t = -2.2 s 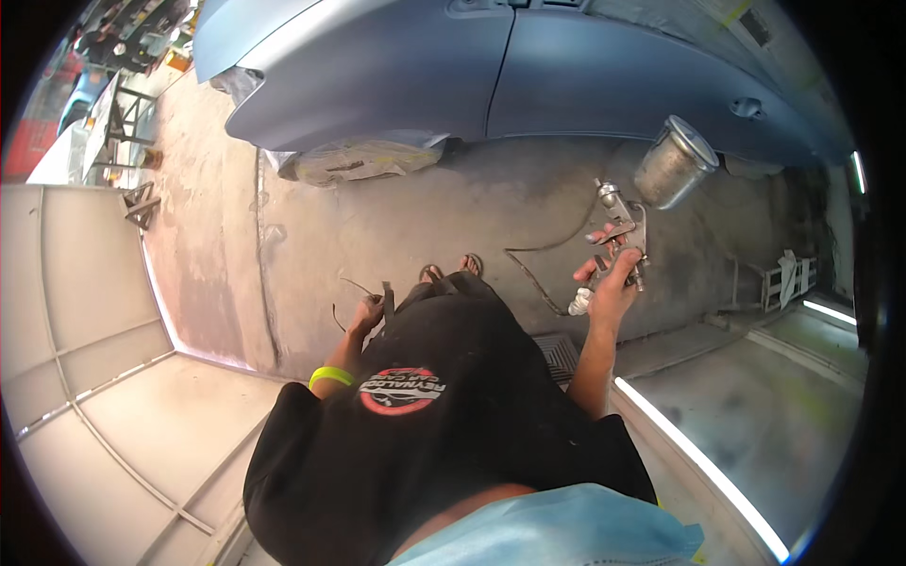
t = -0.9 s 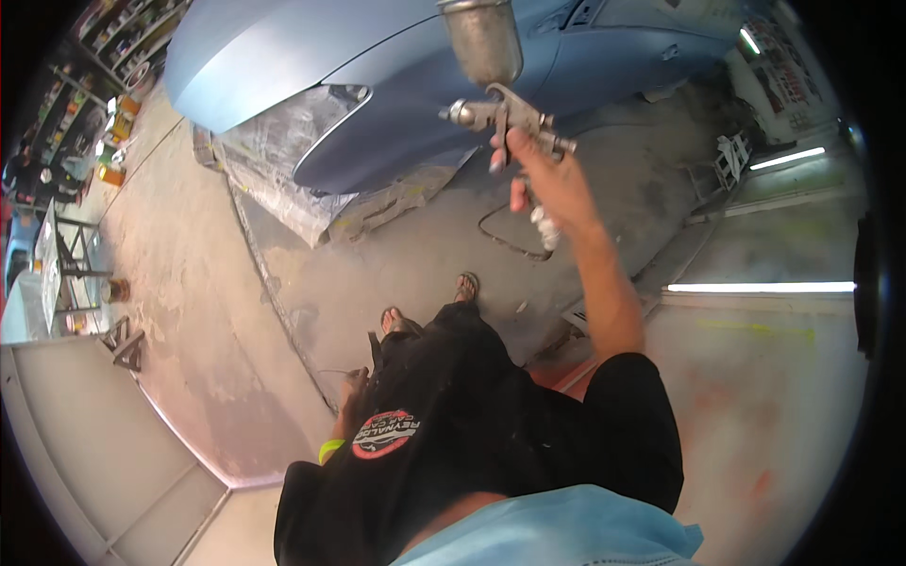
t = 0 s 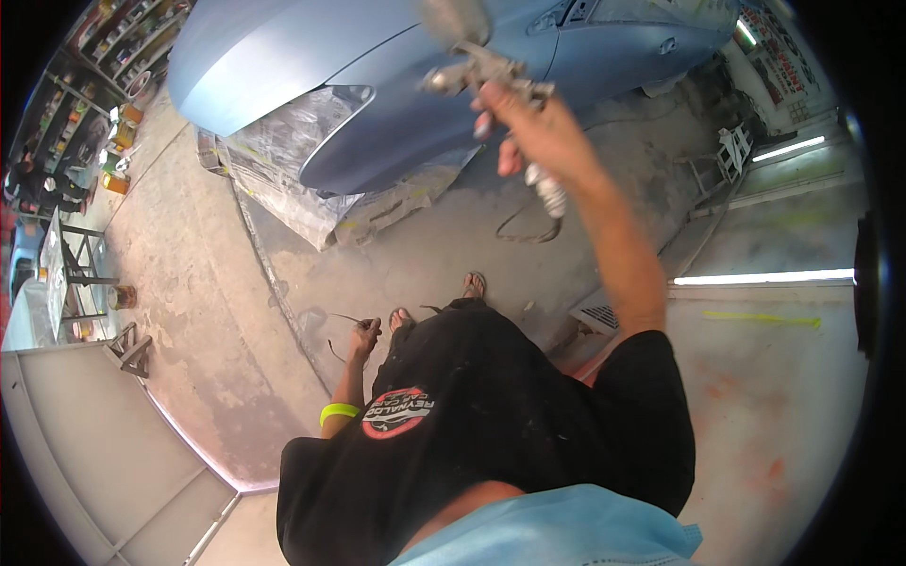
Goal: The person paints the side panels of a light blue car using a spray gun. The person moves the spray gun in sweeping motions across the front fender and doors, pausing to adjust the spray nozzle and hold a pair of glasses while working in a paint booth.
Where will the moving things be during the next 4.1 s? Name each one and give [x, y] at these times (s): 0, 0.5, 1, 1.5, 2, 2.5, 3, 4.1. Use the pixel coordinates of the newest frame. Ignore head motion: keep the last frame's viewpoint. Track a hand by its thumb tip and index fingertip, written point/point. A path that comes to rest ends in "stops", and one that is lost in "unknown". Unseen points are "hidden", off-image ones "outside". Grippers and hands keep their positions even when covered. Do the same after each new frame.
metal spray gun with paint cup: [484, 68] [643, 105] [662, 132] [416, 243] [631, 173] [543, 217] [405, 289] [535, 216]
dark-framed glasses: [355, 331] [336, 385] [345, 403] [329, 410] [343, 401] [373, 370] [393, 345] [367, 374]
left hand: [377, 320]/[377, 327] [364, 377]/[358, 379] [365, 392]/[361, 396] [351, 397]/[350, 402] [368, 391]/[367, 397] [398, 366]/[394, 368] [428, 355]/[430, 347] [394, 380]/[389, 376]
right hand: [494, 85]/[482, 105] [642, 112]/[624, 122] [654, 148]/[641, 154] [436, 268]/[430, 265] [632, 185]/[611, 185] [536, 245]/[524, 245] [420, 324]/[409, 312] [556, 249]/[519, 249]

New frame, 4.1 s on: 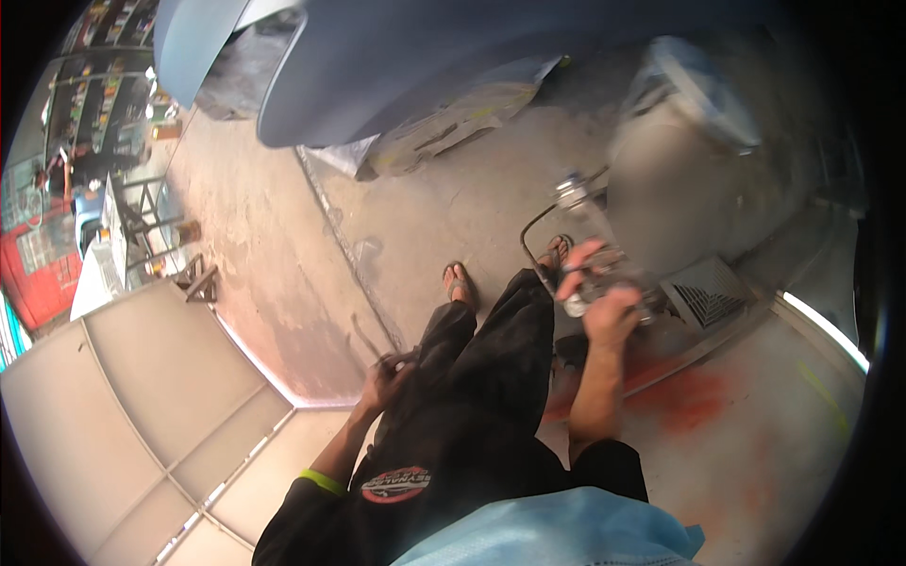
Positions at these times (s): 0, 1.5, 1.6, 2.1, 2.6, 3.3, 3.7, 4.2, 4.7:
metal spray gun with paint cup: [616, 212] [735, 163] [745, 168] [464, 224] [643, 163] [709, 135] [539, 199] [619, 162] [625, 133]
dark-framed glasses: [382, 357] [353, 420] [351, 420] [347, 417] [353, 418] [359, 427] [342, 413] [346, 407] [382, 359]
left hand: [411, 368]/[410, 358] [376, 411]/[376, 411] [375, 412]/[374, 411] [370, 408]/[371, 409] [382, 414]/[377, 413] [392, 415]/[387, 419] [374, 407]/[371, 410] [381, 397]/[377, 403] [419, 370]/[413, 364]
right hand: [634, 296]/[579, 259] [735, 187]/[705, 173] [738, 182]/[711, 172] [475, 281]/[488, 261] [660, 208]/[626, 194] [700, 136]/[684, 140] [550, 249]/[553, 226] [626, 184]/[601, 181] [625, 137]/[608, 137]

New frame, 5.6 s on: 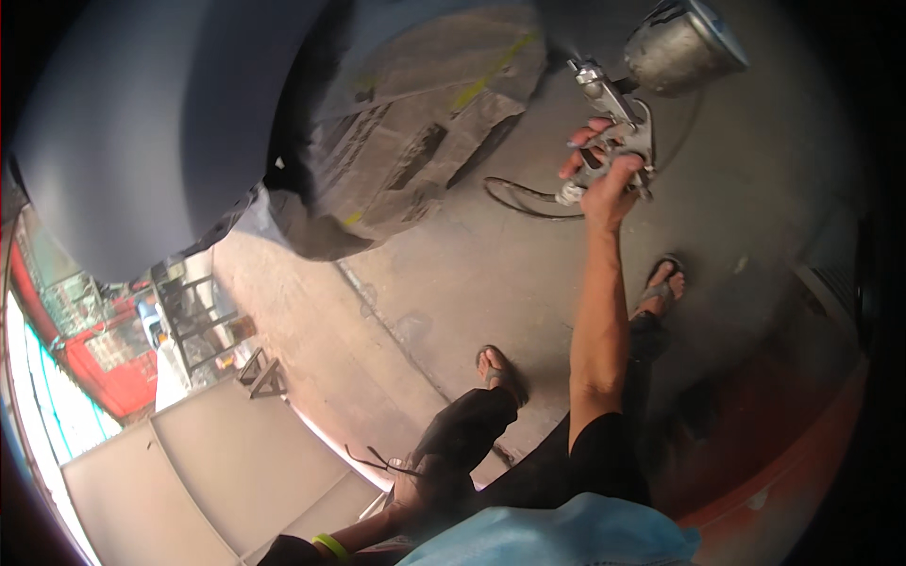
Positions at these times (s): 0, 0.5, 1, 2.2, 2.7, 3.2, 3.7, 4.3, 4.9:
metal spray gun with paint cup: [633, 106] [446, 278] [475, 270] [393, 341] [703, 60] [757, 29] hidden outside hidden
dark-framed glasses: [386, 468] [390, 460] [400, 459] [410, 439] [399, 465] [518, 378] [618, 212] [717, 247] [765, 221]
left hand: [448, 471]/[441, 461] [450, 473]/[444, 462] [447, 473]/[444, 459] [444, 454]/[445, 445] [454, 469]/[449, 465] [595, 405]/[588, 391] [704, 257]/[682, 247] [762, 295]/[746, 317] [784, 261]/[766, 275]
right hand: [643, 157]/[593, 124] [473, 357]/[463, 294] [448, 331]/[455, 305] [393, 406]/[392, 377] [686, 64]/[668, 72] [766, 71]/[761, 59] unknown

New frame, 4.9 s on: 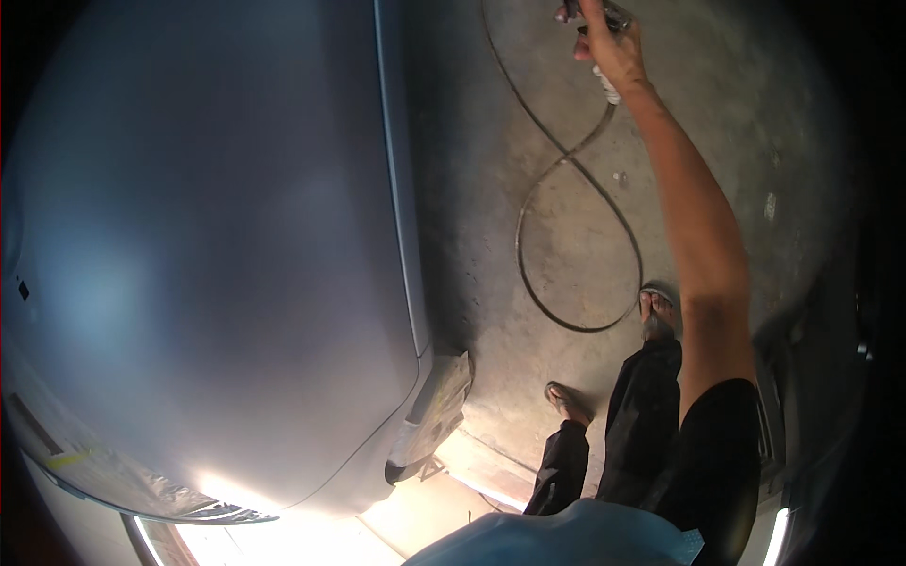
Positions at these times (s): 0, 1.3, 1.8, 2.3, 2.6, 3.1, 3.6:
metal spray gun with paint cup: [595, 11] [579, 185] [487, 272] [492, 201] [521, 66] [561, 49] [587, 73]
dark-framed glasses: [493, 508] [499, 462] hidden hidden hidden hidden [509, 461]
left hand: [537, 500]/[532, 500] [503, 426]/[502, 436] unknown
right hand: outside/[565, 22] [560, 123]/[538, 137] [506, 268]/[513, 282] [512, 205]/[509, 222] [532, 68]/[509, 83] [571, 43]/[544, 49] [592, 106]/[579, 95]

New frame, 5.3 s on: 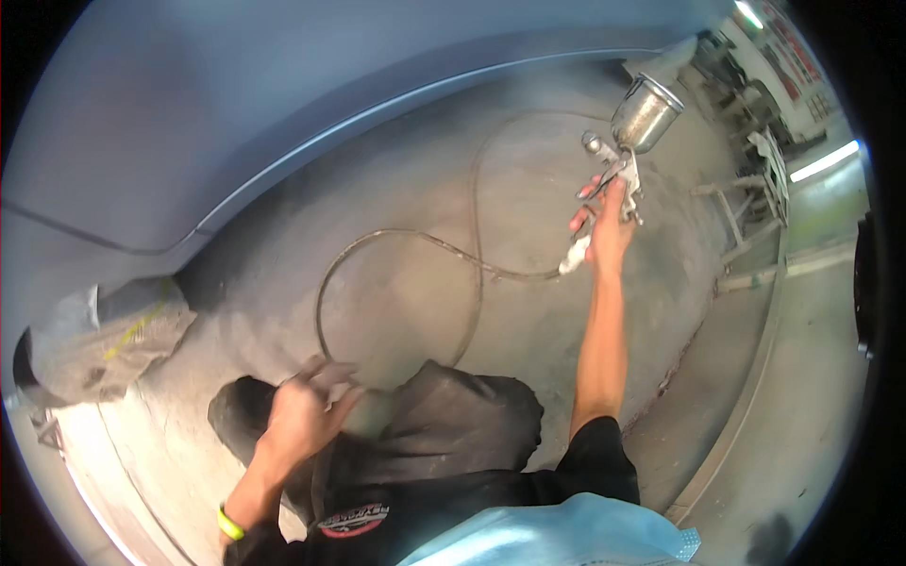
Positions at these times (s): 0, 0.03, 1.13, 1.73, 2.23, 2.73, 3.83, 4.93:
metal spray gun with paint cup: [624, 158] [608, 160] [652, 118] [655, 122] [236, 288] [655, 94] [120, 256] [739, 79]
dark-framed glasses: [320, 379] [314, 382] [300, 355] [312, 360] [317, 348] [309, 349] [300, 332] [274, 366]
left hand: [340, 392]/[334, 373] [357, 392]/[352, 375] [362, 379]/[356, 365] [373, 377]/[370, 363] [387, 374]/[374, 373] [364, 369]/[356, 356] [365, 342]/[362, 337] [336, 402]/[336, 388]
right hand: [626, 175]/[603, 174] [604, 182]/[581, 180] [655, 130]/[635, 132] [659, 147]/[635, 147] [280, 359]/[277, 323] [661, 109]/[628, 117] [165, 371]/[186, 325] [736, 76]/[720, 81]

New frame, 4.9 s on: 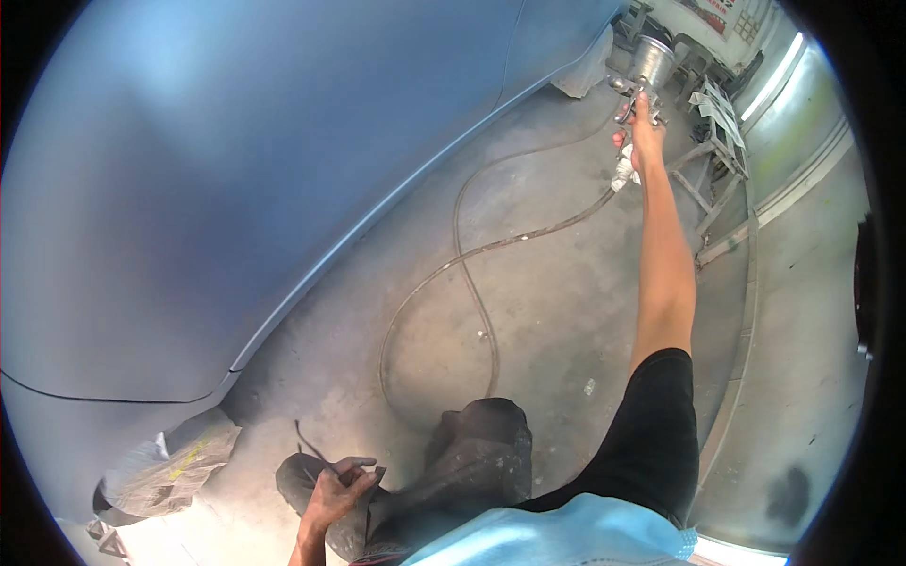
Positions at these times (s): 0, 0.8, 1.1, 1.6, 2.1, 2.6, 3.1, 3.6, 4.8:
metal spray gun with paint cup: [643, 91] [307, 434] [204, 550] [612, 97] [709, 57] [388, 318] [149, 529] [640, 54] hidden
dark-framed glasses: [324, 461] outside outside outside outside outside outside outside outside
left hand: [375, 476]/[373, 466] outside outside outside outside outside outside outside outside
right hand: [638, 91]/[626, 100] [337, 539]/[355, 495] outside [642, 110]/[610, 142] [706, 56]/[691, 77] [408, 433]/[411, 438] outside [661, 62]/[638, 87] unknown

